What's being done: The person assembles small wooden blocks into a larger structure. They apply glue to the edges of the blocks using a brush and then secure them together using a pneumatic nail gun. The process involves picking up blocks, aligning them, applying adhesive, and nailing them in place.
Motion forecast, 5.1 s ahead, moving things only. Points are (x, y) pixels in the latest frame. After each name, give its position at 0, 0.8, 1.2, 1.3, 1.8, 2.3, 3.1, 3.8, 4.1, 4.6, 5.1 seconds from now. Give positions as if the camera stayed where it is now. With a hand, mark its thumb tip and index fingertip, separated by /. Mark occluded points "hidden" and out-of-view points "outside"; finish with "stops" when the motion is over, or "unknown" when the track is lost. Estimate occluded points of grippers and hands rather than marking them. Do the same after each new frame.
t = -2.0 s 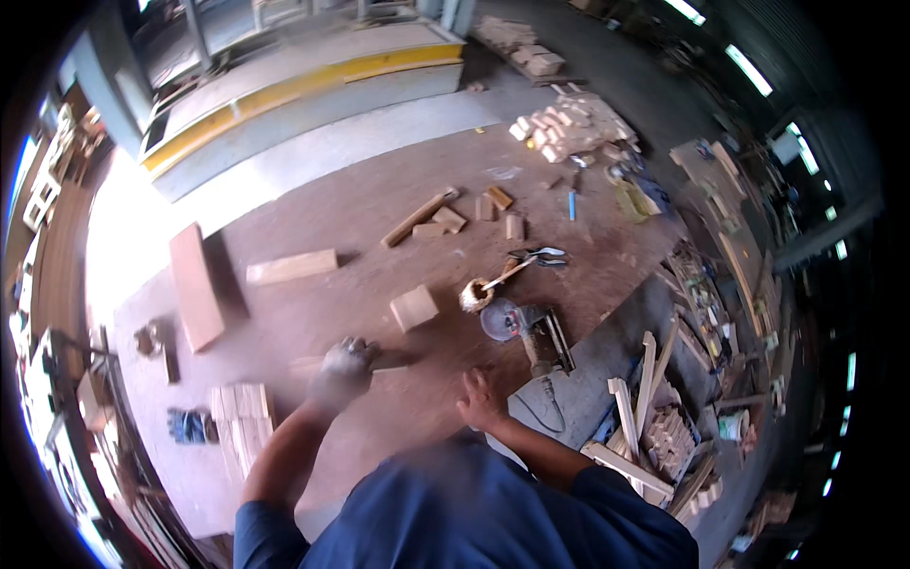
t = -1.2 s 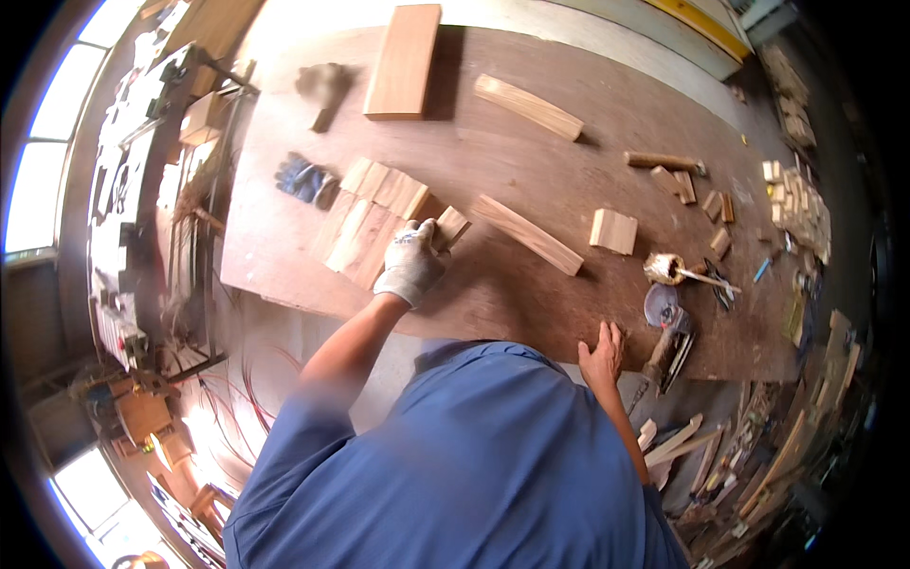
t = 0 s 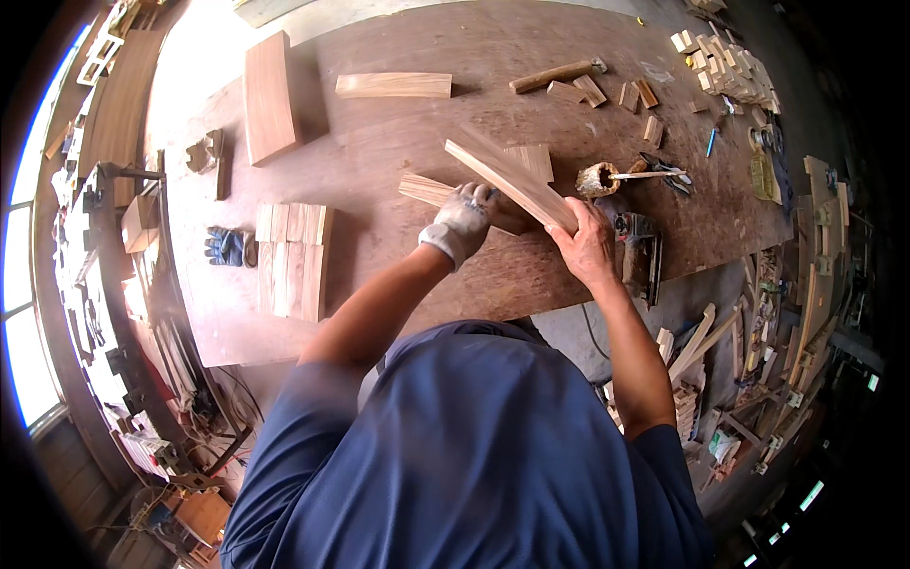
long wooden bar: (512, 179) (445, 193) stops
small wooden block: (546, 162) (546, 162) (544, 164) (549, 165) (543, 182) (539, 265) (561, 286) (565, 247) (569, 222) (576, 197) (578, 190)
left hand: (483, 215)/(495, 192) (447, 262)/(443, 241) (455, 264)/(452, 244) (456, 266)/(453, 246) (459, 266)/(456, 247) (521, 276)/(518, 268) (547, 289)/(552, 294) (549, 252)/(557, 250) (556, 232)/(564, 232) (555, 193)/(562, 199) (554, 181)/(568, 188)
right hand: (552, 225)/(566, 198) (490, 222)/(506, 193) (545, 196)/(554, 161) (541, 199)/(552, 165) (543, 195)/(549, 195) (527, 285)/(536, 277) (555, 321)/(567, 312) (567, 283)/(579, 272) (570, 264)/(582, 261) (624, 173)/(630, 171) (618, 176)/(615, 177)

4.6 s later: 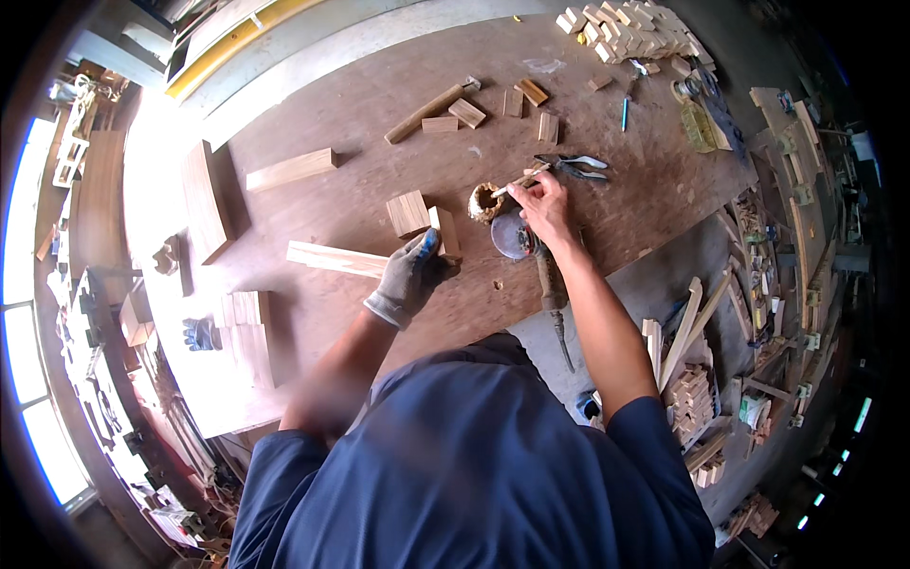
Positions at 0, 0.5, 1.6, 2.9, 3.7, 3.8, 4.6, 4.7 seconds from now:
small wooden block: (445, 232) (449, 224) (452, 217) (456, 214) (450, 217) (449, 217) (443, 209) (443, 209)
long-handled glue brush: (520, 181) (513, 191) (547, 199) (524, 239) (554, 207) (552, 206) (523, 228) (521, 237)
left hand: (428, 234)/(444, 236) (425, 223)/(451, 223) (431, 213)/(453, 213) (436, 214)/(457, 213) (425, 215)/(456, 211) (424, 214)/(455, 212) (420, 207)/(455, 204) (419, 207)/(452, 204)
right hand: (509, 186)/(521, 181) (506, 191)/(506, 193) (586, 198)/(576, 198) (552, 235)/(540, 233) (582, 207)/(572, 205) (584, 209)/(573, 204) (549, 241)/(538, 233) (544, 248)/(533, 241)

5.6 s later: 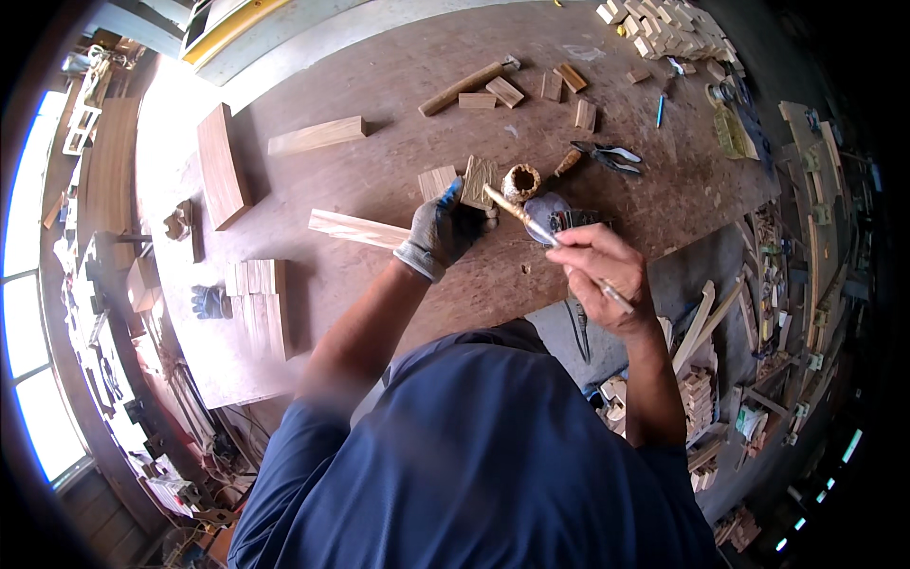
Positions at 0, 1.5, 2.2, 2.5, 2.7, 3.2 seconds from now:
small wooden block: (479, 182) (473, 179) (390, 222) (405, 241) (412, 240) (413, 240)
long-handled glue brush: (552, 242) (583, 230) (555, 162) stops
left hand: (456, 179)/(480, 179) (450, 176)/(478, 175) (398, 248)/(396, 225) (390, 254)/(403, 223) (396, 252)/(413, 223) (397, 251)/(414, 225)
right hand: (574, 265)/(559, 256) (602, 249)/(592, 238) (541, 155)/(544, 161) (524, 237)/(540, 221) (509, 297)/(522, 269) (508, 302)/(519, 272)

